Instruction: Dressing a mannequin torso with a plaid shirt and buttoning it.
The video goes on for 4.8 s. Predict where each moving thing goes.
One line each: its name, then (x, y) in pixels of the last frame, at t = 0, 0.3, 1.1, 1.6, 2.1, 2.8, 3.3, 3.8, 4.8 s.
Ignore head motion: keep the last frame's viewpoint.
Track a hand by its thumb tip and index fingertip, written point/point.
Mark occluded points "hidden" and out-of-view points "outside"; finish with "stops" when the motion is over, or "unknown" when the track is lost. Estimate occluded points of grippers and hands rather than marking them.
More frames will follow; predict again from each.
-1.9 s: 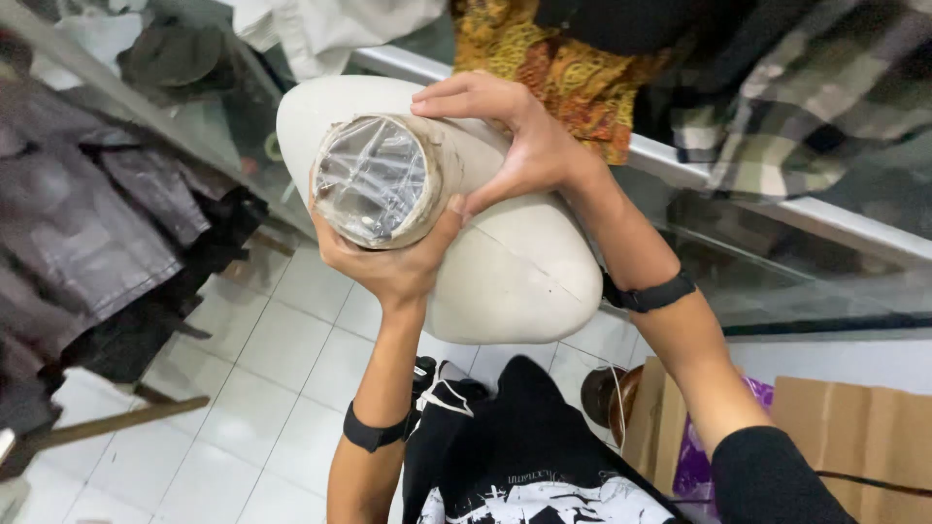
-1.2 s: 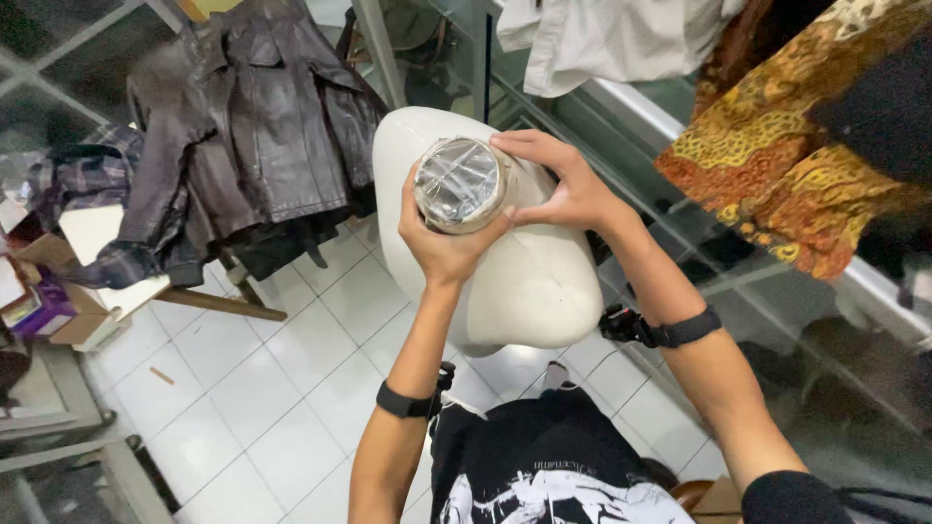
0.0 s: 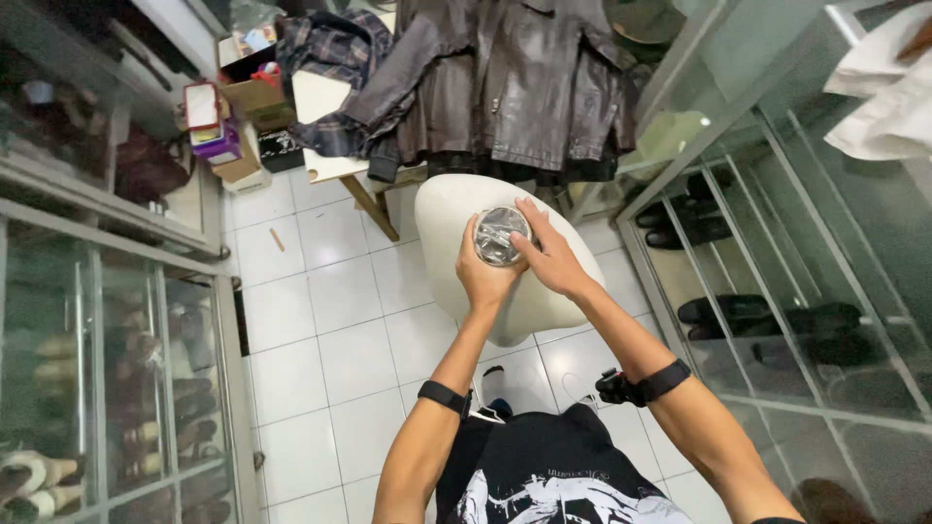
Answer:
white mannequin torso: (502, 262) (454, 245) (229, 98) outside outside outside outside outside hidden
left hand: (534, 253)/(477, 214) (444, 253)/(401, 212) outside outside outside outside outside (465, 118)/(485, 73) (926, 387)/outside
right hand: (514, 241)/(518, 205) (438, 261)/(441, 192) outside outside outside outside (298, 1)/outside (495, 145)/(535, 122) (917, 418)/outside

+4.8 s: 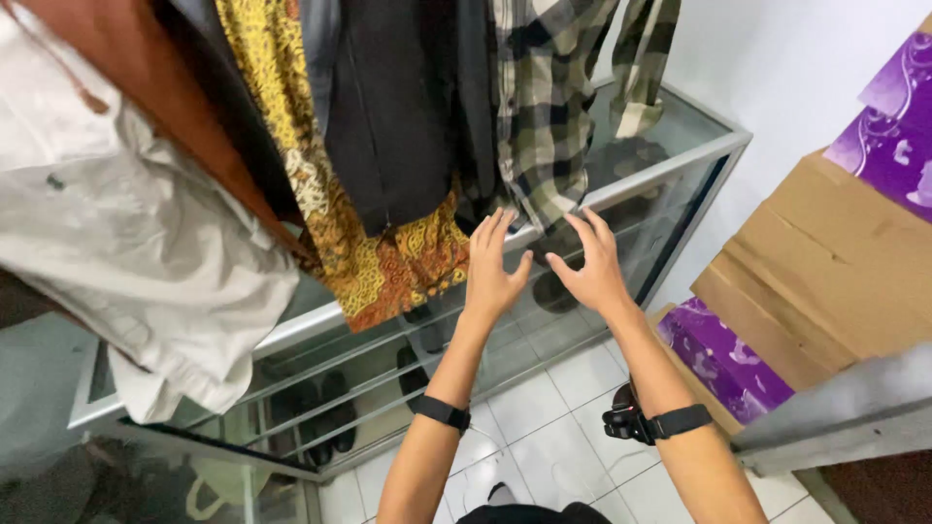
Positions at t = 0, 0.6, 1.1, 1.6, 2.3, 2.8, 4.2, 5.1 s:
mannequin in green checked shirt: (553, 95) (565, 60) (585, 72) (664, 25) outside (681, 57) stops
left hand: (531, 252)/(511, 209) (512, 87)/(480, 76) (524, 92)/(498, 95) (610, 70)/(564, 52) (676, 49)/(627, 23) (666, 64)/(649, 22) (609, 179)/(593, 150) (400, 362)/(379, 340)
right hand: (551, 256)/(570, 210) (563, 110)/(610, 59) (614, 100)/(653, 71) (680, 75)/(723, 56) (721, 64)/(763, 21) (698, 91)/(722, 51) (641, 171)/(648, 147) (436, 319)/(430, 293)

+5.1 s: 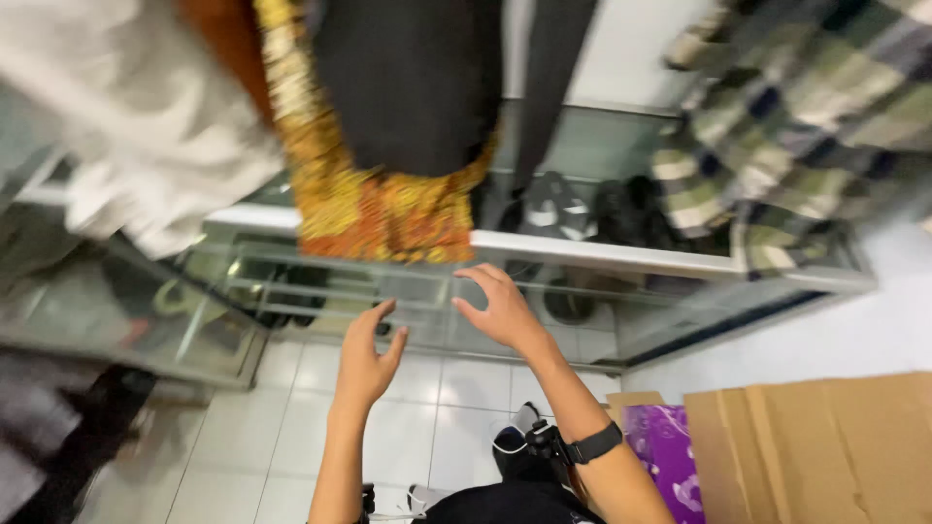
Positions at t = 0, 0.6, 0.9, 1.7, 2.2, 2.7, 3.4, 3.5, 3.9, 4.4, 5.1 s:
white mannequin torso: hidden outside outside outside outside outside outside outside outside outside (350, 468)
left hand: (403, 331)/(390, 303) outside outside outside outside unknown
right hand: (454, 304)/(457, 275) (156, 505)/(130, 478) outside outside outside unknown

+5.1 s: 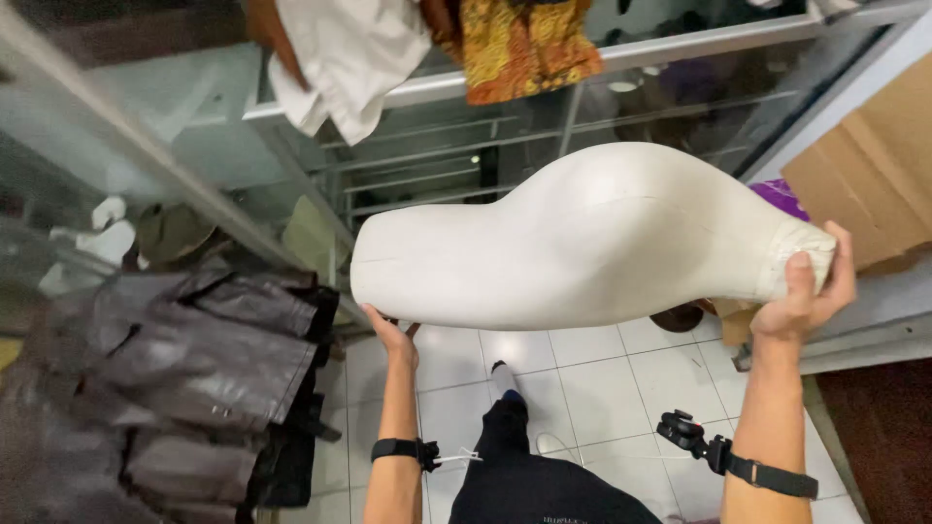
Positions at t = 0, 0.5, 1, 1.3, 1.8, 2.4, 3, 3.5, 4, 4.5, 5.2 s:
white mannequin torso: (575, 245) (836, 129) (920, 43) (852, 22) outside outside outside outside outside outside outside
left hand: (362, 305)/(368, 296) (549, 150)/(533, 140) (635, 49)/(596, 57) (669, 51)/(622, 61) (764, 39)/(700, 16) outside outside outside (754, 81)/(745, 33) (624, 170)/(616, 145) (525, 380)/(508, 365)

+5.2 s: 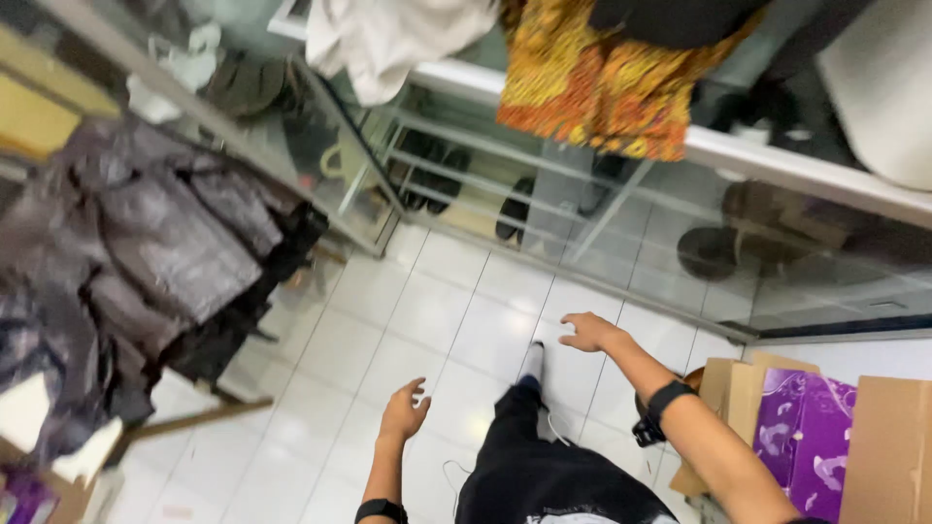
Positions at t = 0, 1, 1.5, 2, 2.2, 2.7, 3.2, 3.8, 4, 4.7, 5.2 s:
navy plaid shirt: (36, 371) (36, 371) (36, 371) (36, 371) (47, 402) (80, 388) (64, 389) (0, 444) (26, 443) (23, 476) outside
left hand: (431, 397)/(425, 374) outside (221, 505)/(216, 505) (26, 488)/(13, 482) (19, 506)/(10, 498) outside outside outside outside outside outside
right hand: (559, 341)/(561, 319) (343, 407)/(340, 393) (120, 428)/(123, 418) (57, 435)/(52, 413) (66, 440)/(67, 412) (49, 419)/(58, 397) (61, 405)/(37, 399) outside outside outside outside

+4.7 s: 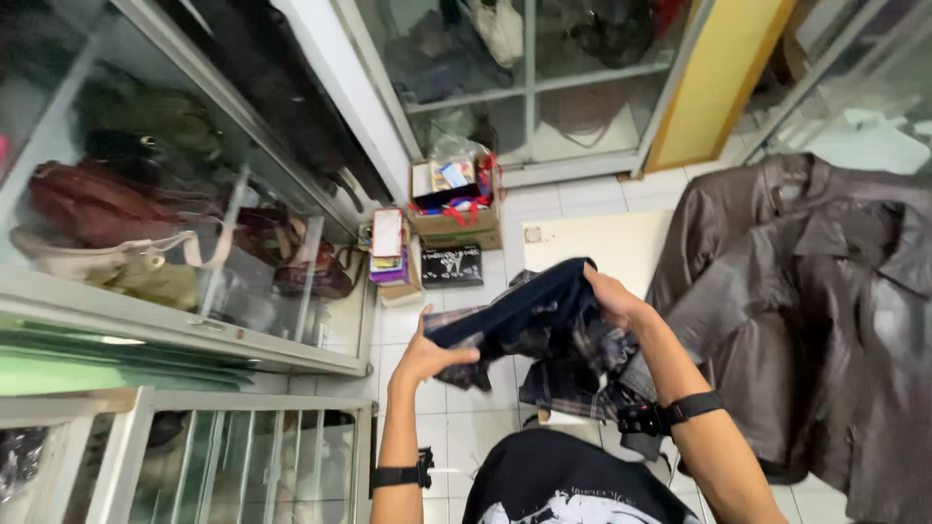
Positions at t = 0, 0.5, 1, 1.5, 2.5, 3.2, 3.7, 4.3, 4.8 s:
navy plaid shirt: (539, 332) (498, 326) (522, 326) (550, 387) (771, 467) outside outside outside outside
left hand: (466, 345)/(428, 310) (444, 333)/(443, 321) (489, 316)/(484, 319) (538, 394)/(532, 377) (682, 473)/(680, 443) outside outside outside unknown
right hand: (581, 264)/(563, 283) (515, 233)/(489, 250) (594, 308)/(587, 263) (637, 414)/(621, 342) outside outside outside outside unknown

